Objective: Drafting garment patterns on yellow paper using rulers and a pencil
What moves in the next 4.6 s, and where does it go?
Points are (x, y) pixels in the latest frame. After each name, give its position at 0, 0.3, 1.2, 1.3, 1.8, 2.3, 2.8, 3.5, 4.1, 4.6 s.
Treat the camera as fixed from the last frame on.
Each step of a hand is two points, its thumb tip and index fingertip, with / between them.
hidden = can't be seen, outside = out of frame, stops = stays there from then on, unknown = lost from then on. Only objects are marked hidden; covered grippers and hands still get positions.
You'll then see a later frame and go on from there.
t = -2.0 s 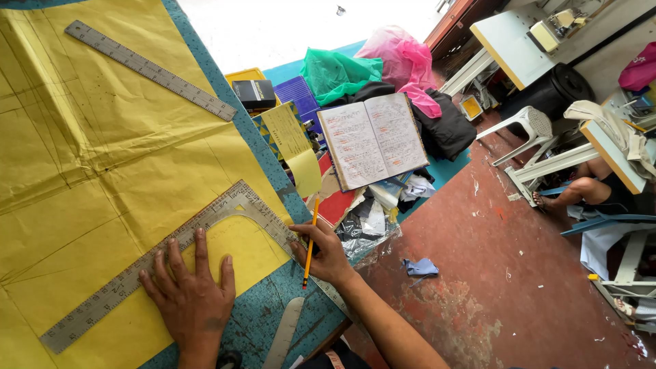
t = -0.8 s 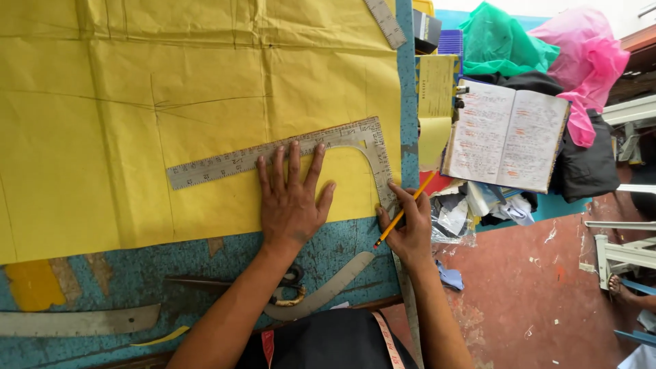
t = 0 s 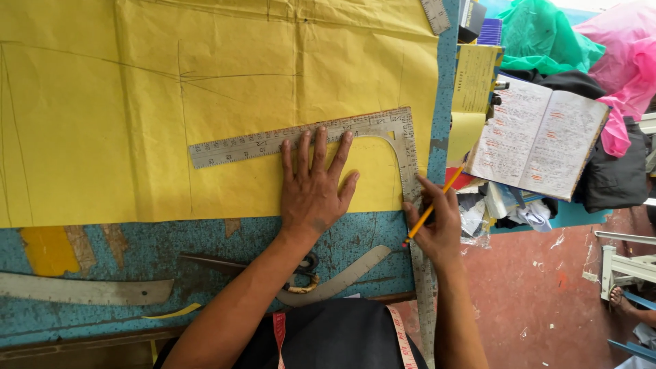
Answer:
L-shaped metal square ruler: (402, 129) (402, 128) (400, 132) (401, 127) (398, 130) (402, 128) (401, 130) (399, 129) (365, 131) (399, 132)
yellow pencil: (434, 206) (460, 170) (420, 97) (483, 87) (422, 189) (427, 188) (427, 189) (432, 187) (379, 113) (520, 109)
right hand: (407, 206)/(421, 179) (457, 156)/(445, 129) (395, 93)/(396, 102) (458, 82)/(468, 97) (397, 197)/(412, 177) (404, 193)/(416, 174) (405, 192)/(415, 174) (412, 190)/(419, 169) (369, 112)/(353, 113) (505, 104)/(498, 111)

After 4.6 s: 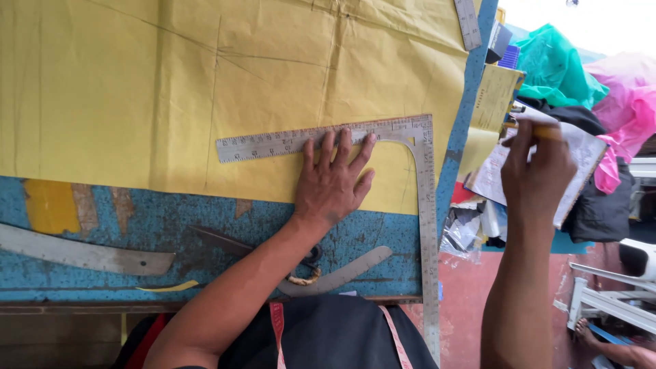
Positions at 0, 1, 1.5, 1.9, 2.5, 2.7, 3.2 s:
L-shaped metal square ruler: (422, 135) outside outside outside outside stops
yellow pencil: (540, 129) (475, 179) (483, 75) (511, 7) outside outside outside
straight metal ruler: (467, 23) (467, 23) (467, 23) (467, 23) outside outside outside
left hand: (373, 171)/(371, 136) (296, 144)/(265, 102) (293, 142)/(269, 102) (145, 34)/outside (52, 25)/outside unknown
right hand: (527, 123)/(518, 128) (464, 173)/(487, 163) (450, 90)/(485, 62) (486, 33)/outside outside outside outside

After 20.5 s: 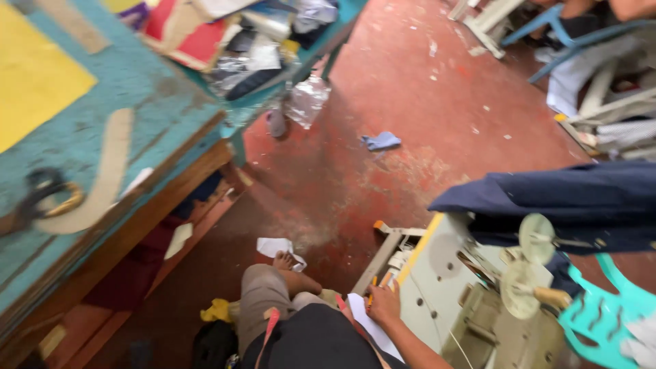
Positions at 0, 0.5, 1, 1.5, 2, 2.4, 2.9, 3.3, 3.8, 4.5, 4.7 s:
yellow pencil: (372, 292) (365, 293) (356, 291) (341, 294) (335, 292) (334, 294) (335, 285) (332, 267) (329, 246) (208, 75) (99, 94)
left hand: (235, 347)/(233, 344) (197, 216)/(204, 202) (99, 167)/(68, 140) (98, 165)/(68, 140) (104, 163)/(78, 140) (100, 164)/(70, 140) (105, 169)/(76, 147) (111, 175)/(82, 150) (109, 170)/(77, 147) (58, 180)/(47, 154) outside
right hand: (366, 298)/(369, 295) (356, 293)/(358, 287) (348, 292)/(350, 287) (332, 293)/(333, 289) (327, 295)/(330, 291) (324, 290)/(327, 286) (326, 283)/(327, 280) (326, 281)/(327, 277) (318, 246)/(318, 243) (205, 64)/(197, 67) (95, 89)/(91, 78)

